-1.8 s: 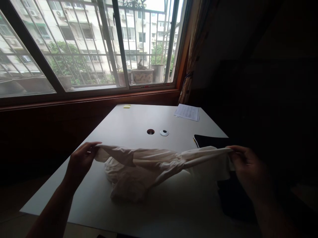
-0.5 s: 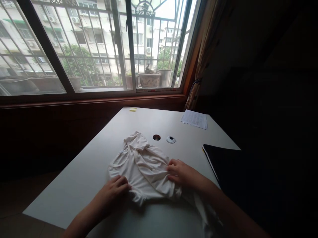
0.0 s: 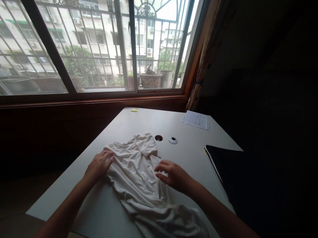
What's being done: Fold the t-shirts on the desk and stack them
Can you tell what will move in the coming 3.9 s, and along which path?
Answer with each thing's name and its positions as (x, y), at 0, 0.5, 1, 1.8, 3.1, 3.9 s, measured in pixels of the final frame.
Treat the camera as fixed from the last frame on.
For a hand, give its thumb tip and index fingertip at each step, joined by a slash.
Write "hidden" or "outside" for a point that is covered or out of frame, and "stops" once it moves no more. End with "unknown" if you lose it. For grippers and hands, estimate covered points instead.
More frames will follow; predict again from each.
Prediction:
white t-shirt: (143, 184) (146, 184) (158, 173) (156, 170) (161, 165) (163, 176)
left hand: (113, 158)/(114, 154) (121, 160)/(122, 151) (128, 141)/(132, 135) (112, 136)/(113, 135) (155, 216)/(156, 200) (106, 217)/(109, 218)
right hand: (157, 177)/(155, 175) (156, 148)/(152, 147) (203, 142)/(201, 138) (163, 159)/(162, 151) (178, 197)/(178, 186) (235, 207)/(230, 207)

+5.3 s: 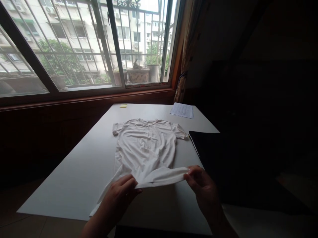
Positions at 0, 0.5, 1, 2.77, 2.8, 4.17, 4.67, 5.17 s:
white t-shirt: (146, 155) (148, 158) (148, 162) (143, 166) (143, 166) (146, 172) (147, 171) (147, 169)
left hand: (138, 187)/(134, 194) (141, 196)/(132, 202) (123, 186)/(131, 185) (91, 200)/(100, 192) (91, 200)/(100, 192) (122, 138)/(120, 134) (118, 136)/(115, 132) (129, 132)/(129, 128)
right hand: (186, 173)/(189, 176) (191, 188)/(201, 182) (193, 183)/(202, 191) (189, 191)/(186, 189) (188, 188)/(184, 185) (162, 136)/(159, 132) (171, 133)/(173, 130) (161, 131)/(159, 128)

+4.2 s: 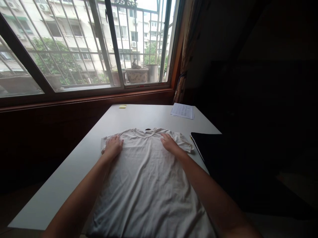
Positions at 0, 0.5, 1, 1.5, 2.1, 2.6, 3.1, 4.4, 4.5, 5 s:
white t-shirt: (147, 175) (148, 174) (148, 172) (150, 170) (150, 168) stops
left hand: (122, 141)/(119, 136) (117, 139)/(114, 134) (129, 134)/(129, 130) (138, 132)/(136, 127) (138, 132)/(135, 127) (137, 133)/(134, 128) (137, 133)/(135, 127) (138, 131)/(137, 127) (138, 131)/(137, 127) unknown
right hand: (163, 138)/(160, 134) (172, 135)/(174, 131) (161, 132)/(160, 129) (158, 132)/(160, 127) (159, 133)/(158, 128) (160, 132)/(160, 128) (160, 132)/(160, 128) (158, 129)/(158, 126) stops

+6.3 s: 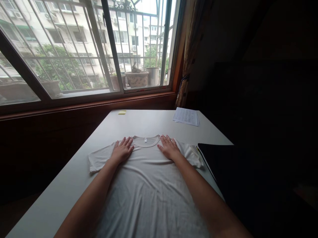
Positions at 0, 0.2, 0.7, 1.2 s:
left hand: (133, 147)/(133, 139) (131, 147)/(131, 139) (126, 148)/(126, 140) (131, 147)/(130, 139)
right hand: (158, 145)/(161, 137) (156, 145)/(159, 137) (152, 145)/(154, 137) (157, 144)/(159, 136)

